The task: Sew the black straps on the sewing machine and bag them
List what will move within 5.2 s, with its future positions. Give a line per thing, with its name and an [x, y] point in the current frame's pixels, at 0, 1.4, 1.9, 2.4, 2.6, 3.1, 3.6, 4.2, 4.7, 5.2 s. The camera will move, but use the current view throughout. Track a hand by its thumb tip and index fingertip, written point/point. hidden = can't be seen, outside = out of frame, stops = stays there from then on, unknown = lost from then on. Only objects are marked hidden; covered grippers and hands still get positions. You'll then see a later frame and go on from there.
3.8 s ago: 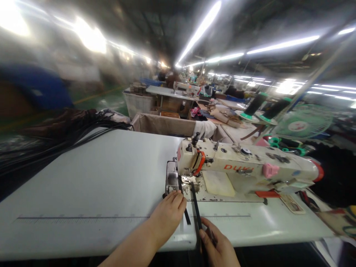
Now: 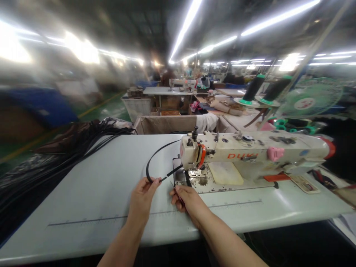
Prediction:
black strap: [151, 158] [113, 159] hidden hidden hidden hidden hidden hidden hidden hidden
black strap: [188, 182] [189, 183] [188, 180] [189, 180] [188, 181] [190, 188] [191, 189] [192, 195] [188, 182] [178, 144]
dark thread snips: [180, 200] hidden hidden hidden hidden [194, 214] [199, 210] [205, 206] stops
left hand: [159, 179]/[157, 180] [28, 195]/[31, 190] unknown
right hand: [175, 181]/[171, 193] [197, 204]/[190, 188] [196, 202]/[189, 187] [196, 202]/[190, 188] [197, 204]/[189, 189] [199, 211]/[192, 192] [197, 209]/[194, 193] [206, 203]/[201, 194] [208, 204]/[202, 195] [208, 206]/[201, 195]

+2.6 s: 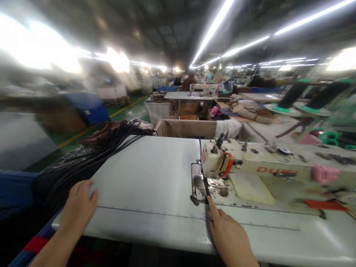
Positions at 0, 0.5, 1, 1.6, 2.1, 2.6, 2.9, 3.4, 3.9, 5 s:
black strap: [207, 190] [210, 198] [210, 199] [211, 205] [207, 191] [199, 150] [194, 145] [194, 144] [192, 143] [168, 159]
dark thread snips: hidden [213, 227] [219, 224] [227, 220] [227, 220] [227, 223] stops
left hand: [97, 188]/[96, 183] [208, 209]/[210, 193] [210, 212]/[210, 193] [216, 221]/[209, 193] [215, 217]/[210, 195] [210, 211]/[211, 197] [208, 201]/[208, 190] [203, 196]/[207, 185] [202, 174]/[208, 172] [197, 185]/[200, 185]
right hand: [216, 217]/[208, 198] [218, 225]/[211, 202] [216, 222]/[213, 204] [227, 217]/[222, 207] [229, 220]/[223, 207] [229, 221]/[222, 208] [230, 222]/[222, 209] [230, 222]/[222, 209] [231, 223]/[222, 211] [230, 224]/[222, 212]

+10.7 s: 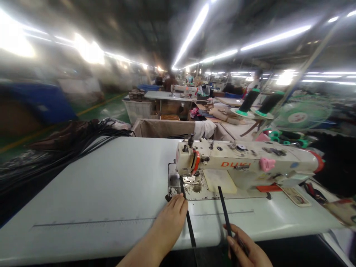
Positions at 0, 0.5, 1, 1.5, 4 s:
black strap: [187, 214] [182, 189] [182, 186] [181, 180] hidden
black strap: hidden [216, 209] [210, 213] [208, 215] [186, 200]
dark thread snips: hidden [229, 227] [222, 230] [220, 232] hidden
left hand: [177, 209]/[187, 201] [182, 209]/[188, 202] [179, 203]/[186, 198] [177, 193]/[182, 184] unknown

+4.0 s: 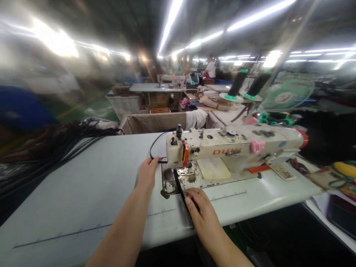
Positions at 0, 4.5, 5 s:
black strap: [181, 193] hidden [172, 164]

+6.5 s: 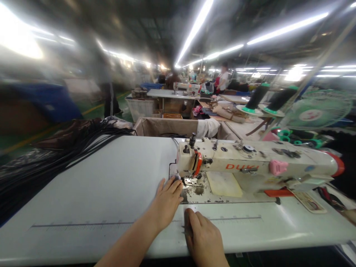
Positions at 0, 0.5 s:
black strap: [177, 177] [176, 141]
left hand: [179, 195]/[184, 184] [176, 180]/[182, 177]

